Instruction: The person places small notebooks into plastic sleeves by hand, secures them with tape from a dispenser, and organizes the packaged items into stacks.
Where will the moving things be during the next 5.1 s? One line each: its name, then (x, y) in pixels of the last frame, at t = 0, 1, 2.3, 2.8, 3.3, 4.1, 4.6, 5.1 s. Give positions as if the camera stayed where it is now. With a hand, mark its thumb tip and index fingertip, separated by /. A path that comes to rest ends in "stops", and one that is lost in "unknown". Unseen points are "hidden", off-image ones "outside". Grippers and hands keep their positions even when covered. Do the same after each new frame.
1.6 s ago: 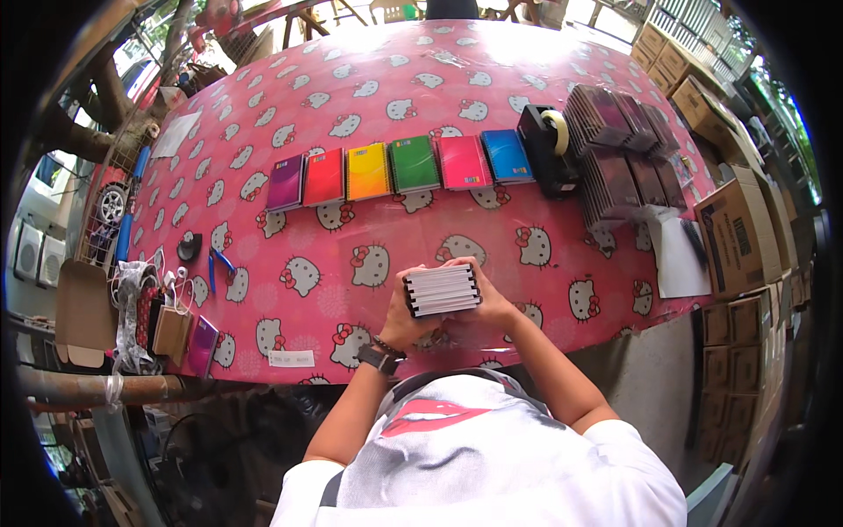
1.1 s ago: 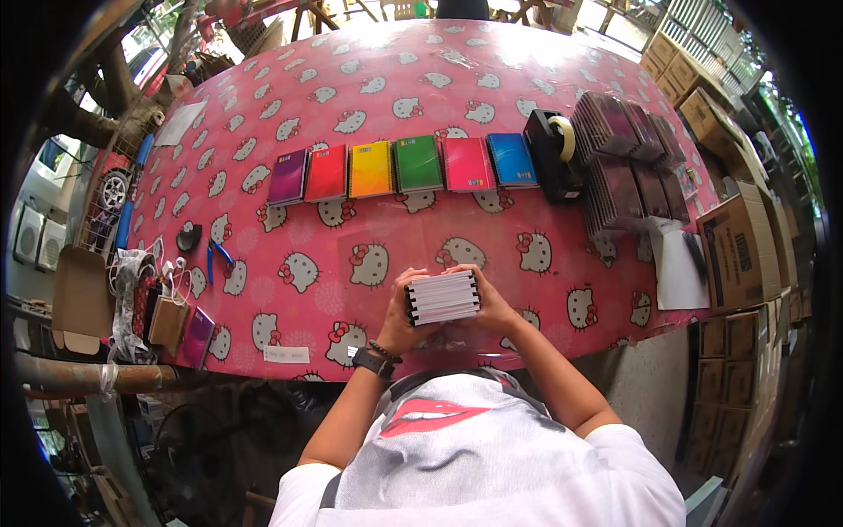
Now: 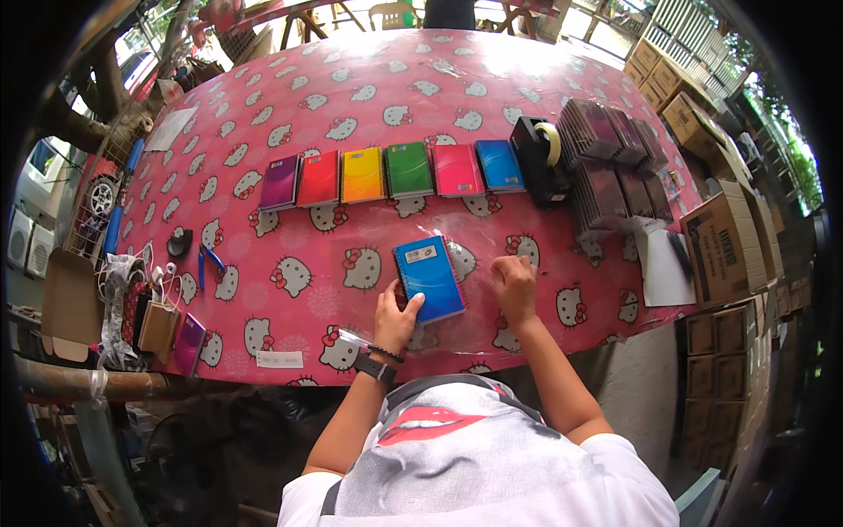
clear plastic wrapping sheet: (450, 279) (420, 288) (420, 288) (420, 288) (398, 292) (421, 281) (427, 278) (426, 288)
left hand: (421, 294)/(396, 279) (427, 284)/(382, 262) (408, 278)/(382, 264) (407, 283)/(379, 267) (354, 304)/(336, 290) (418, 344)/(417, 306) (392, 270)/(384, 240) (408, 298)/(396, 257)
right hand: (493, 269)/(494, 266) (452, 302)/(461, 280) (431, 295)/(448, 261) (422, 296)/(424, 254) (426, 294)/(418, 262) (412, 271)/(416, 277) (417, 270)/(419, 274) (437, 311)/(422, 250)

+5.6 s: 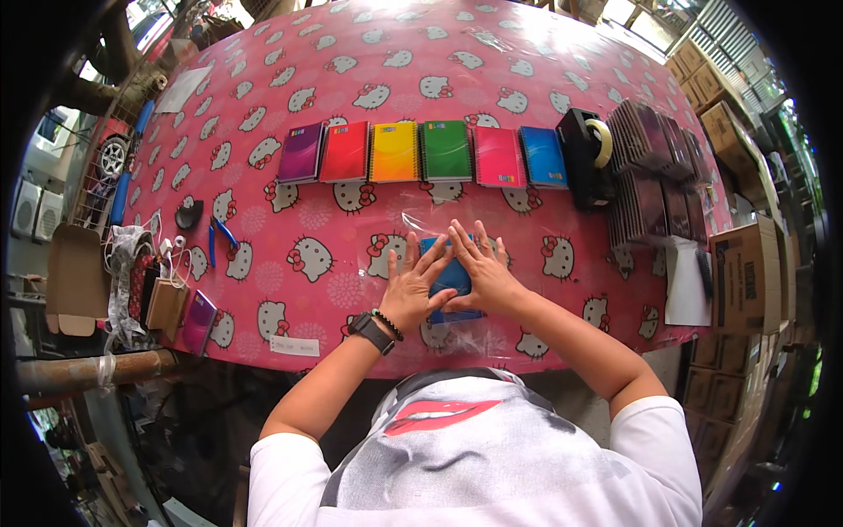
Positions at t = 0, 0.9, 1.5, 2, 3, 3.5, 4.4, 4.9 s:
stack of small spiral notebooks: (449, 278) (449, 274) (450, 271) (450, 273) (463, 260) (452, 272) stops
clear plastic wrapping sheet: (449, 278) (454, 275) (454, 274) (451, 276) (466, 253) (456, 268) (455, 269) (452, 261)
left hand: (454, 295)/(452, 249) (458, 293)/(453, 247) (458, 294)/(455, 248) (457, 292)/(452, 243) (465, 299)/(444, 242) (434, 321)/(420, 279) (403, 309)/(446, 281) (414, 299)/(458, 277)
right hand: (449, 311)/(449, 230) (596, 173)/(596, 180) (579, 221)/(582, 225) (448, 274)/(474, 259) (473, 288)/(484, 230) (493, 318)/(481, 289) (501, 318)/(455, 298) (590, 191)/(593, 186)

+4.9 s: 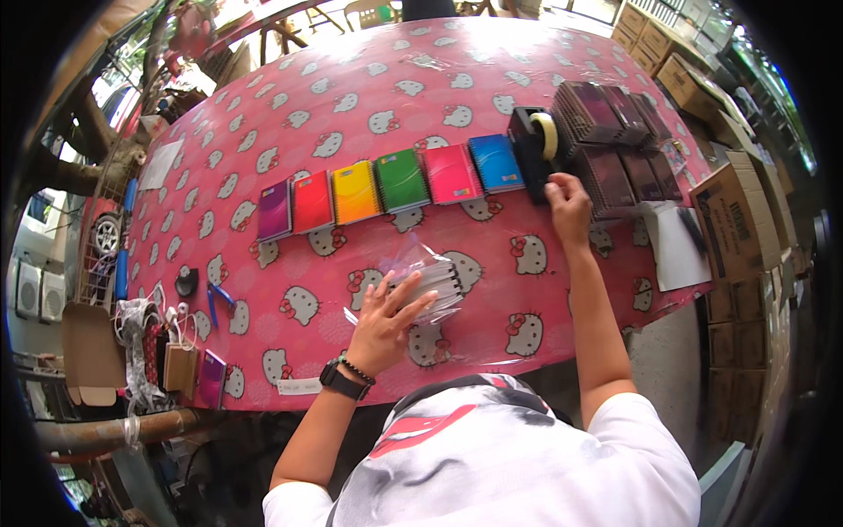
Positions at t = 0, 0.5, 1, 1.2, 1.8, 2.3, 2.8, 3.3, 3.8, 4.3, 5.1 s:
left hand: (397, 323)/(432, 295) (397, 323)/(430, 294) (401, 322)/(438, 291) (402, 326)/(436, 293) (433, 314)/(430, 294) (408, 292)/(406, 273) (423, 319)/(392, 247) (426, 311)/(422, 290) (410, 288)/(392, 264) (451, 324)/(448, 283) (448, 329)/(444, 284)
right hand: (549, 183)/(552, 177) (565, 169)/(568, 173) (446, 243)/(456, 255) (427, 283)/(453, 262) (446, 284)/(448, 272) (419, 266)/(417, 257) (439, 289)/(419, 270) (441, 313)/(436, 289) (422, 277)/(424, 265) (572, 169)/(576, 170) (466, 212)/(465, 217)

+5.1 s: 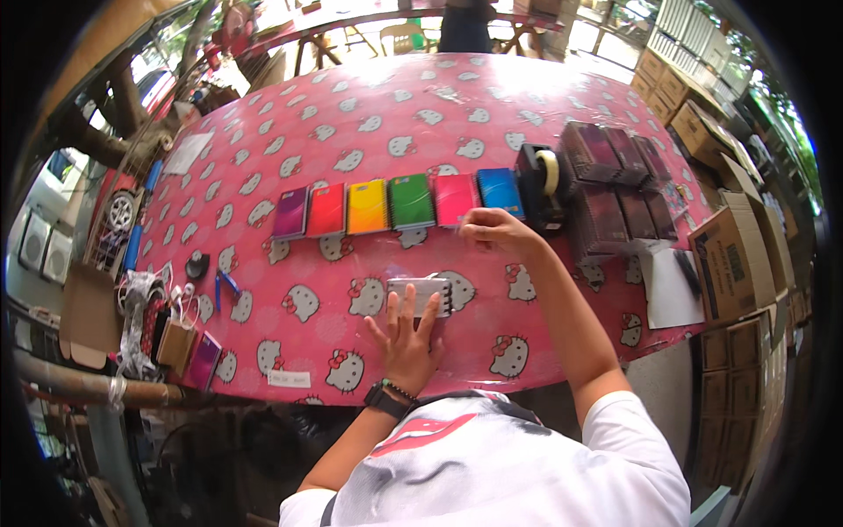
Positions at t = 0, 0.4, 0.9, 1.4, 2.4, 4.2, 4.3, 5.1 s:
left hand: (436, 342)/(436, 297) (447, 346)/(430, 290) (429, 307)/(443, 250) (437, 326)/(390, 257) (382, 335)/(400, 314) (402, 351)/(436, 312) (402, 352)/(437, 312) (423, 293)/(421, 285)
right hand: (463, 234)/(462, 238) (418, 294)/(433, 262) (481, 281)/(488, 279) (444, 326)/(444, 281) (463, 343)/(435, 323) (424, 290)/(436, 295) (422, 293)/(435, 294) (425, 277)/(420, 266)

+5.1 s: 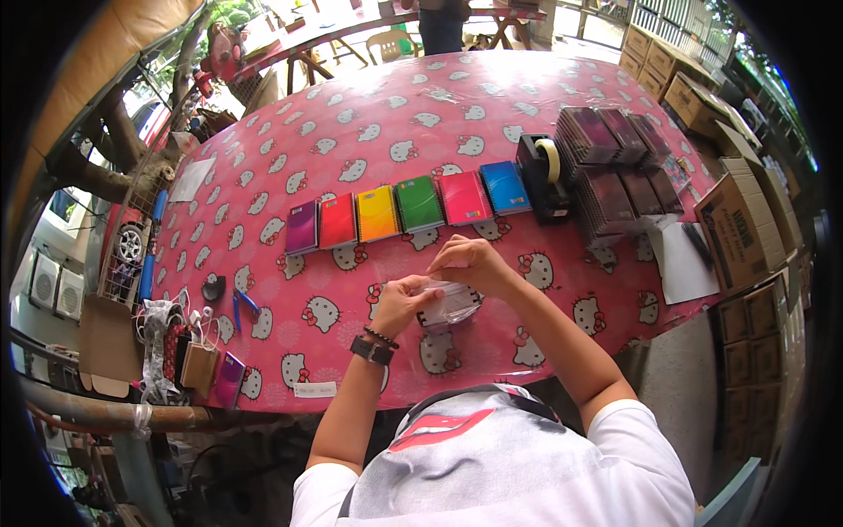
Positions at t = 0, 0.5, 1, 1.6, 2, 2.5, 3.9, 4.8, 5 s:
stack of small spiral notebooks: (448, 303) (447, 306) (452, 303) (444, 301) (445, 305) (451, 308) (454, 307) (522, 267) (654, 196)
clear plastic wrapping sheet: (445, 298) (444, 301) (452, 303) (444, 301) (445, 305) (451, 308) (454, 307) (519, 261) (654, 196)
left hand: (440, 292)/(438, 284) (435, 311)/(433, 279) (448, 325)/(449, 301) (443, 316)/(442, 308) (428, 298)/(398, 271) (467, 345)/(457, 307) (473, 336)/(472, 285) (522, 257)/(482, 211) (537, 439)/(572, 413)
right hand: (441, 275)/(435, 266) (459, 305)/(439, 282) (464, 332)/(464, 315) (453, 322)/(459, 304) (443, 295)/(447, 285) (559, 193)/(567, 189) (444, 296)/(455, 280) (527, 301)/(562, 243) (634, 227)/(662, 194)

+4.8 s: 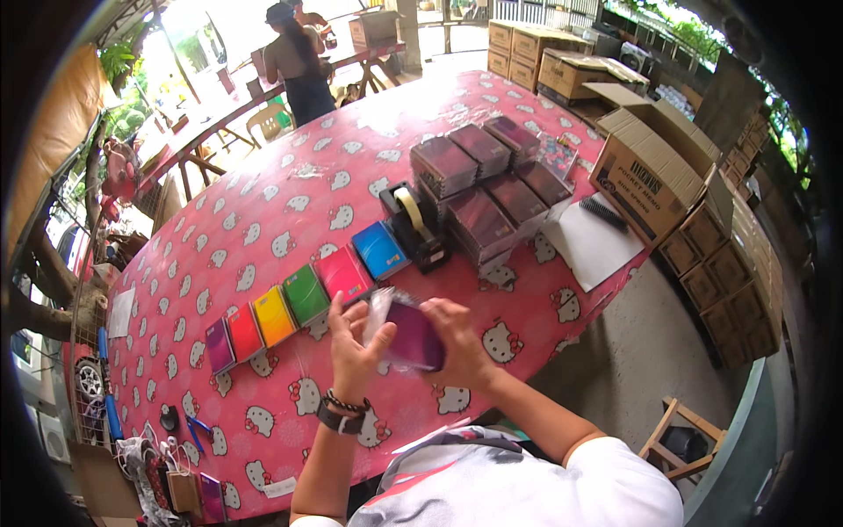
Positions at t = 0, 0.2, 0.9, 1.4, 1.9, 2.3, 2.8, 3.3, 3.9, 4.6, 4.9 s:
stack of small spiral notebooks: (407, 332) (535, 200) (554, 177) stops
clear plastic wrapping sheet: (402, 328) (535, 200) (554, 177) stops
clear plastic wrapping sheet: hidden hidden (370, 390) (336, 400) (323, 410) (316, 401) stops
purple spiral notebook: (219, 347) (219, 347) (219, 347) (219, 347) (217, 338) (215, 343) (335, 401) (348, 398) (343, 393) (333, 400) (335, 394)
red spiral notebook: (244, 332) (244, 332) (244, 332) (244, 332) (244, 332) (244, 332) (244, 332) (251, 324) (335, 383) (360, 396) (363, 392)
left hand: (397, 328)/(350, 295) (391, 518)/(422, 492) outside (345, 424)/(339, 407) (354, 415)/(350, 404) (352, 410)/(344, 399) (353, 393)/(350, 381) (359, 401)/(357, 393) (341, 391)/(353, 388) (358, 400)/(354, 392) (358, 395)/(353, 387)
right hand: (429, 357)/(437, 297) (523, 240)/(543, 195) (378, 423)/(353, 400) (386, 418)/(359, 413) (240, 363)/(229, 358) (221, 332)/(213, 329) (323, 369)/(318, 369) (255, 350)/(247, 343) (335, 353)/(324, 353) (287, 339)/(278, 330) (291, 313)/(280, 309)

